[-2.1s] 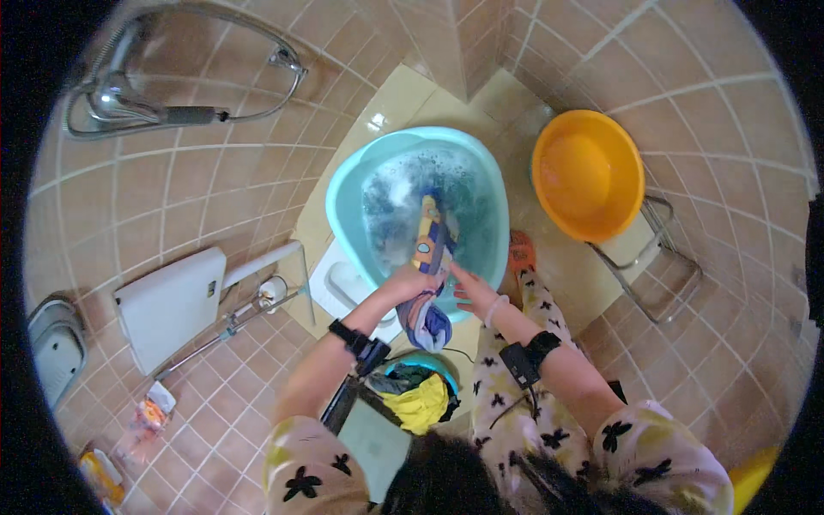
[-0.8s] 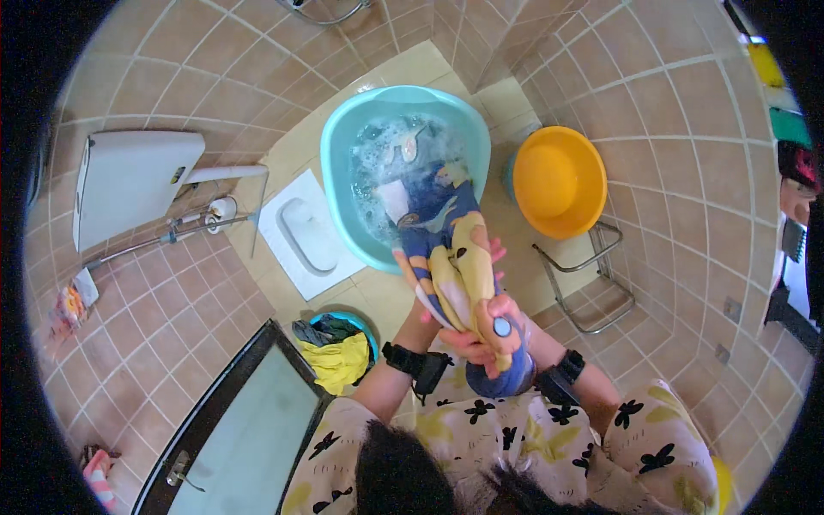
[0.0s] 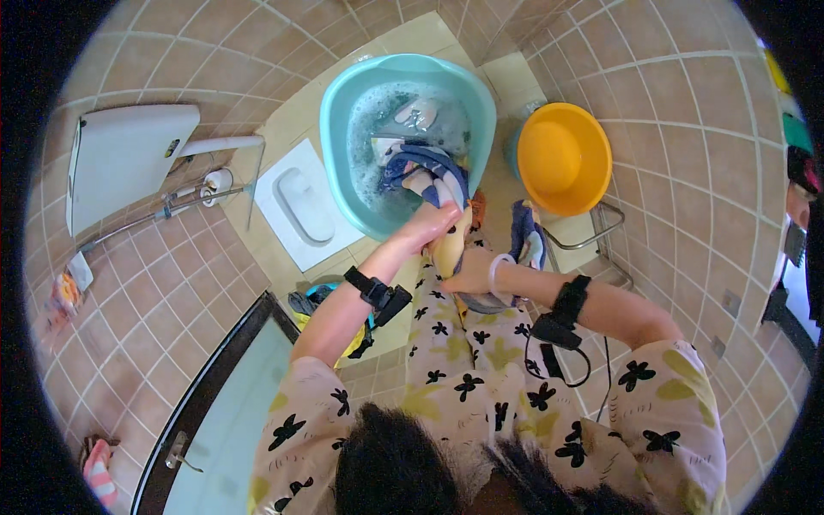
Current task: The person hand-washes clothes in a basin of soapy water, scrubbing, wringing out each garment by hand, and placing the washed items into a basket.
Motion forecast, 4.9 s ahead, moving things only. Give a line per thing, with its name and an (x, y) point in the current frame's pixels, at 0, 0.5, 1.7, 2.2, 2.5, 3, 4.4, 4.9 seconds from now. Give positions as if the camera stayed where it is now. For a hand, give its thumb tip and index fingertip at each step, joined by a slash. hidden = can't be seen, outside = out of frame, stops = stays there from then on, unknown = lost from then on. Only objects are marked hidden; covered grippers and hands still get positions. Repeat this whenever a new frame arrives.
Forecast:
blue patterned garment: (448, 225) (441, 206) (363, 279) (428, 248) (425, 259) (421, 289) (455, 241) (460, 236)
left hand: (459, 208)/(459, 209) (449, 220)/(432, 217) (362, 407)/(299, 374) (431, 310)/(400, 301) (385, 321)/(394, 326) (370, 247)/(438, 239) (455, 224)/(430, 207) (453, 225)/(432, 221)
right hand: (445, 289)/(451, 269) (442, 286)/(458, 266) (351, 291)/(286, 311) (448, 266)/(419, 270) (435, 274)/(420, 280) (469, 349)/(437, 358) (451, 315)/(455, 289) (463, 302)/(470, 276)

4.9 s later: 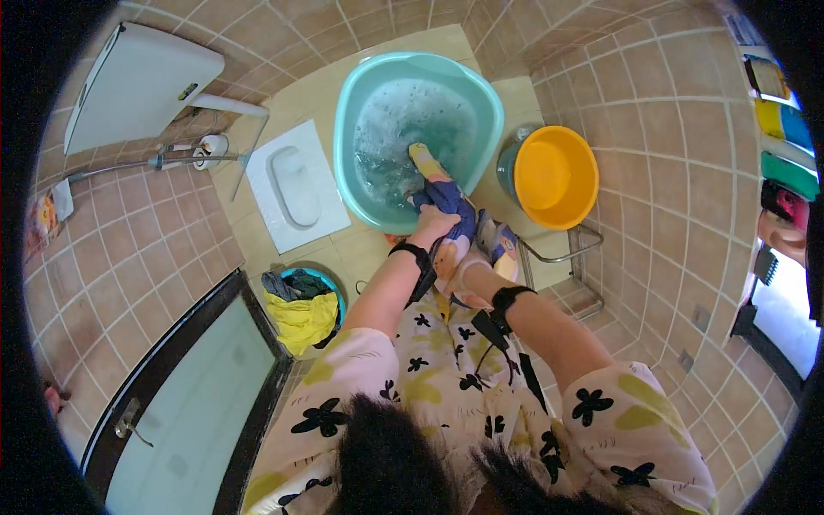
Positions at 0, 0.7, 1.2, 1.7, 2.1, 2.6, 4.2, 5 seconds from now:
blue patterned garment: (457, 229) (464, 243) (470, 248) (430, 214) (435, 218) (443, 221) (419, 237) (394, 231)
left hand: (452, 217)/(431, 212) (421, 231)/(458, 237) (402, 190)/(445, 176) (411, 167)/(427, 175) (440, 193)/(424, 191) (437, 212)/(418, 211) (382, 245)/(370, 240) (351, 180)/(387, 189)
right hand: (453, 292)/(460, 269) (503, 251)/(485, 266) (525, 290)/(494, 308) (454, 309)/(456, 294) (444, 306)/(456, 287) (432, 309)/(447, 282) (436, 237)/(392, 253) (413, 264)/(379, 282)

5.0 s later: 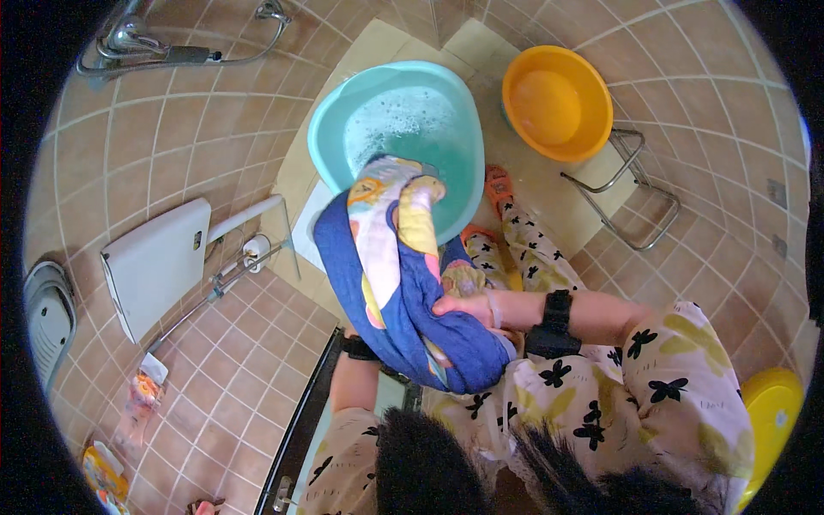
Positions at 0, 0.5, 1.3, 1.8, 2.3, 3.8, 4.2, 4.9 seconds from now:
blue patterned garment: (402, 283) (384, 255) (418, 249) (490, 230) (551, 126) (499, 144) (475, 156) (463, 156)
left hand: (343, 260)/(379, 247) (356, 204)/(364, 204) (410, 217)/(399, 191) (426, 199)/(437, 195) (486, 132)/(482, 130) (443, 171)/(446, 177) (419, 176)/(438, 159) (402, 174)/(417, 156)
right hand: (428, 309)/(413, 332) (410, 336)/(396, 307) (416, 305)/(423, 288) (551, 280)/(554, 244) (618, 158)/(598, 127) (450, 152)/(446, 138) (455, 156)/(445, 159) (446, 155)/(429, 145)

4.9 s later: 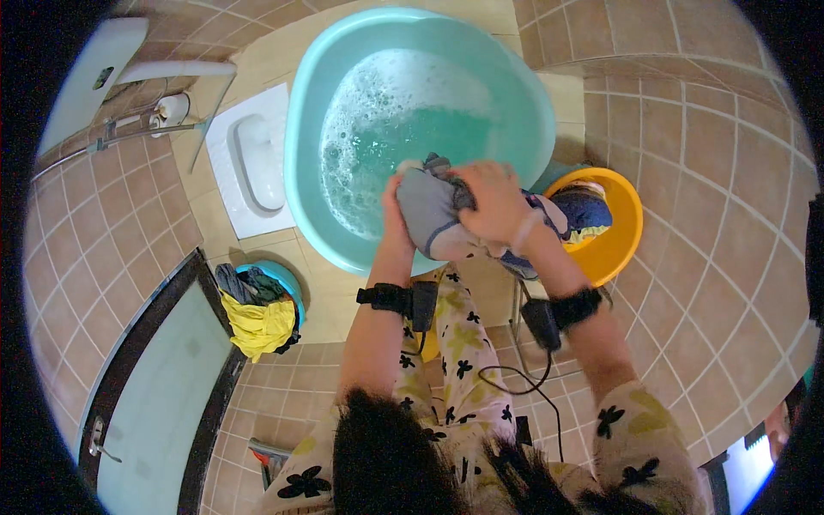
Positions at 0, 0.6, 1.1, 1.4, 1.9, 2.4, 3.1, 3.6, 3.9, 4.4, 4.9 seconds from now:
blue patterned garment: (483, 225) (509, 254) (570, 329) (605, 447) outside outside hidden hidden hidden hidden hidden
left hand: (393, 174)/(425, 167) (443, 227)/(462, 229) (523, 266)/(535, 267) (576, 338)/(572, 339) (653, 407)/(643, 361) unknown
right hand: (472, 215)/(463, 184) (533, 268)/(495, 257) (602, 356)/(569, 325) (611, 500)/(580, 471) outside unknown

